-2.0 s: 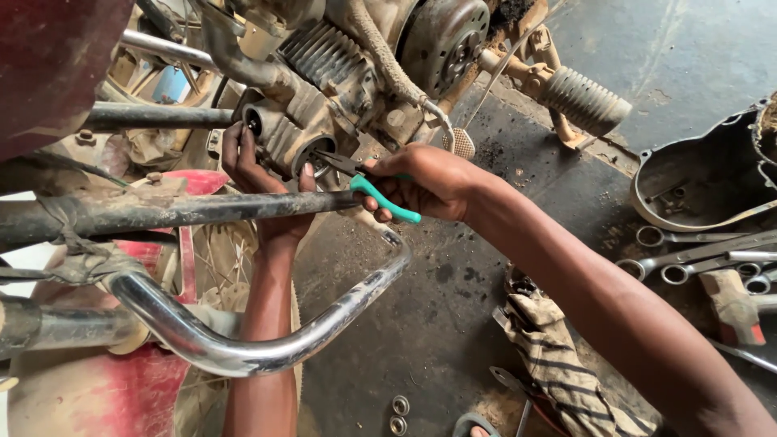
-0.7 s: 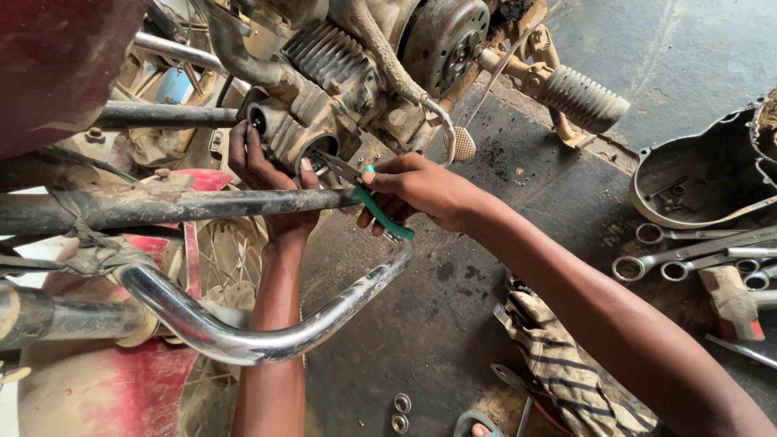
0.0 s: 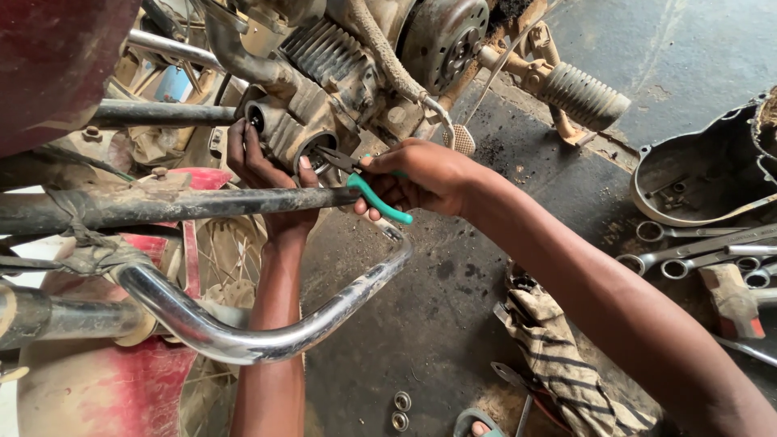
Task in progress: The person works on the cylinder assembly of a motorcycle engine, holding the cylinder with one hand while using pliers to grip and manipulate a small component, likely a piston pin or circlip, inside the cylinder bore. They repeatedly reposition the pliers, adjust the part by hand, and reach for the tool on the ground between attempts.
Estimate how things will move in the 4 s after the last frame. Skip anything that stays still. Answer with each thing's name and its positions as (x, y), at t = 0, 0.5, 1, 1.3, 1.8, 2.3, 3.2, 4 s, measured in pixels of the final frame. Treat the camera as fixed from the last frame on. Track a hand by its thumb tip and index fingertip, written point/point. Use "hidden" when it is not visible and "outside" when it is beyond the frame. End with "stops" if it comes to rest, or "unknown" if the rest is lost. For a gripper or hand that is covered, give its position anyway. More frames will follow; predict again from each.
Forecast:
right hand: (368, 158)/(359, 186) (354, 173)/(364, 202) (366, 163)/(373, 192) (368, 159)/(365, 188) (364, 157)/(361, 186) (366, 163)/(365, 192) (353, 179)/(358, 203) (364, 175)/(361, 194)

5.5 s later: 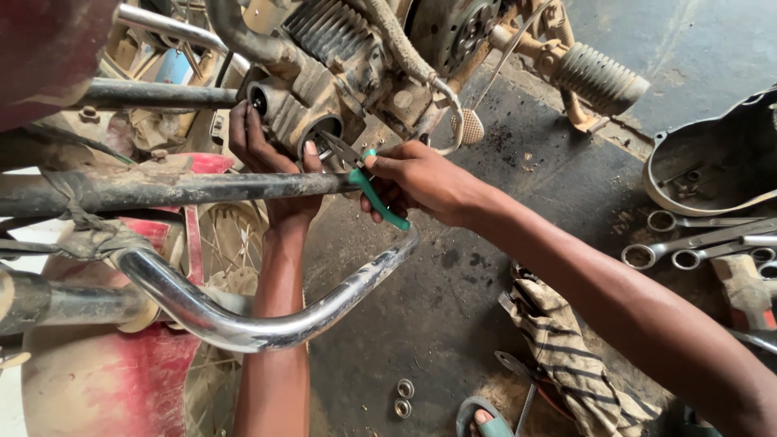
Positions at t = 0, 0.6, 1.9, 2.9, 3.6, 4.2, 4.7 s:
green-handled needle-nose pliers: (361, 170) (361, 165) (372, 168) (378, 169) (368, 167) (348, 154) (364, 166)
right hand: (369, 155)/(359, 185) (365, 151)/(360, 184) (362, 160)/(367, 198) (368, 165)/(369, 203) (362, 165)/(364, 203) (342, 157)/(354, 186) (364, 191)/(378, 198)

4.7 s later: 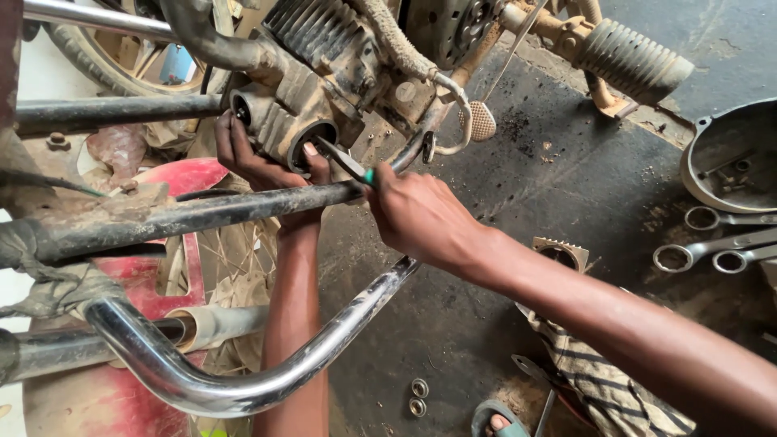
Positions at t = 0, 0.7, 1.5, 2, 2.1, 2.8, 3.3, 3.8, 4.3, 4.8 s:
green-handled needle-nose pliers: (364, 176) (480, 245) (497, 324) (503, 353) (502, 354) (509, 365) stops
dirty striped rag: (591, 373) (591, 373) (591, 373) (591, 373) (591, 373) (602, 365) (581, 357) (604, 383) (617, 430) (617, 430)
left hand: (311, 148)/(234, 120) (307, 144)/(236, 117) (317, 154)/(234, 113) (307, 168)/(233, 119) (306, 166)/(233, 117) (304, 155)/(226, 129) (304, 157)/(223, 125) (302, 158)/(226, 130) (306, 154)/(233, 124) (307, 144)/(223, 120)
right hand: (368, 194)/(384, 200) (474, 257)/(489, 271) (499, 348)/(500, 342) (513, 364)/(500, 330) (516, 370)/(500, 330) (510, 358)/(506, 327) (520, 369)/(522, 347) (547, 435)/(546, 431) (562, 348)/(567, 349) (746, 151)/(741, 149)

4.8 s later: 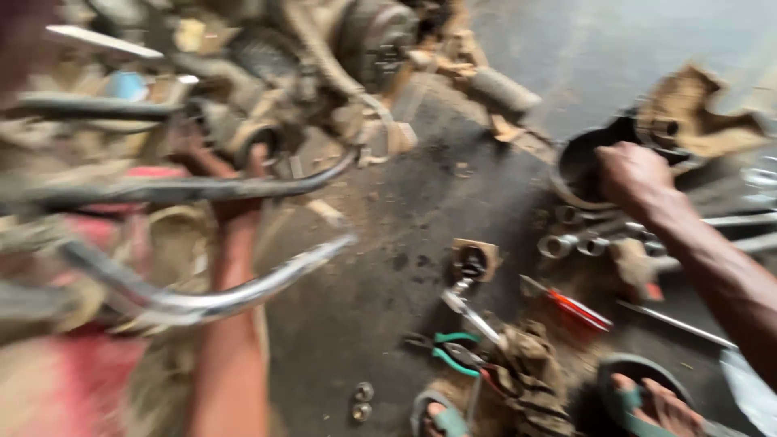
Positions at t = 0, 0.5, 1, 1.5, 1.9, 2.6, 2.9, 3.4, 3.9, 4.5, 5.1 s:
small metal bolt: hidden hidden (290, 158) (276, 139) (277, 141) hidden hidden hidden hidden hidden hidden
left hand: (265, 146)/(190, 120) (265, 138)/(199, 107) (265, 141)/(201, 109) (261, 142)/(199, 111) (262, 141)/(200, 110) (271, 143)/(202, 110) (275, 145)/(202, 109) (281, 157)/(197, 106) (273, 154)/(197, 109) (279, 158)/(194, 112) (277, 157)/(193, 114)
right hand: (610, 170)/(608, 169) (533, 185)/(538, 182) (294, 146)/(291, 129) (280, 137)/(275, 126) (280, 137)/(276, 129) (282, 130)/(288, 135) (280, 138)/(288, 141) (287, 129)/(292, 138) (282, 126)/(282, 143) (276, 134)/(279, 146) (283, 130)/(278, 142)

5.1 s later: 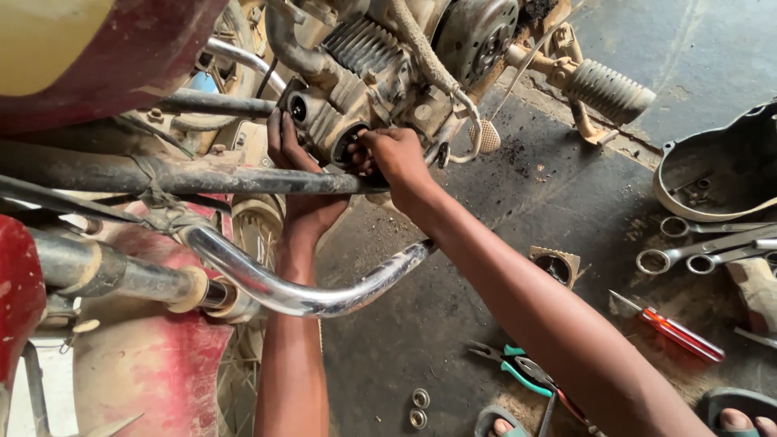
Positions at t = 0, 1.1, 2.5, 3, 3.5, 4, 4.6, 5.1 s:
left hand: (357, 159)/(284, 115) (356, 155)/(283, 112) (362, 159)/(282, 114) (355, 153)/(286, 113) (346, 145)/(286, 115) stops

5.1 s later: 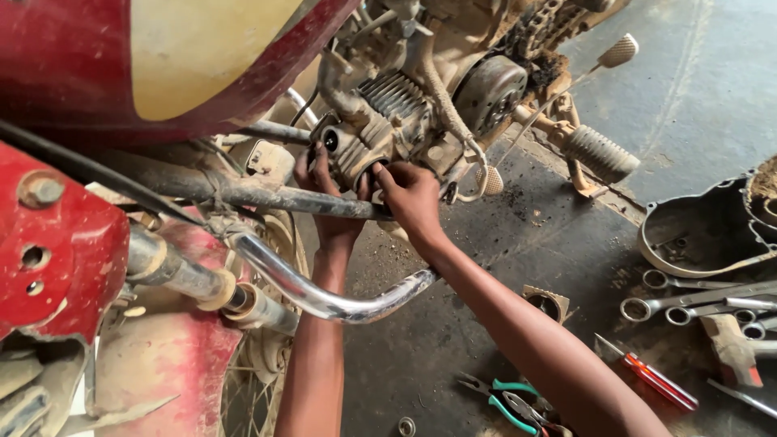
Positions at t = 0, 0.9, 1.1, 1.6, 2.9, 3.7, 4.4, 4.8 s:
left hand: (367, 177)/(318, 145) (366, 178)/(317, 147) (365, 179)/(317, 148) (364, 180)/(317, 149) (370, 191)/(307, 156) (375, 222)/(310, 182) (346, 235)/(360, 207) (353, 216)/(361, 190)
right hand: (379, 166)/(375, 176) (375, 172)/(374, 181) (377, 171)/(372, 181) (376, 172)/(373, 181) (435, 247)/(416, 248) (473, 278)/(467, 265) (498, 321)/(495, 314) (488, 329)/(484, 323)

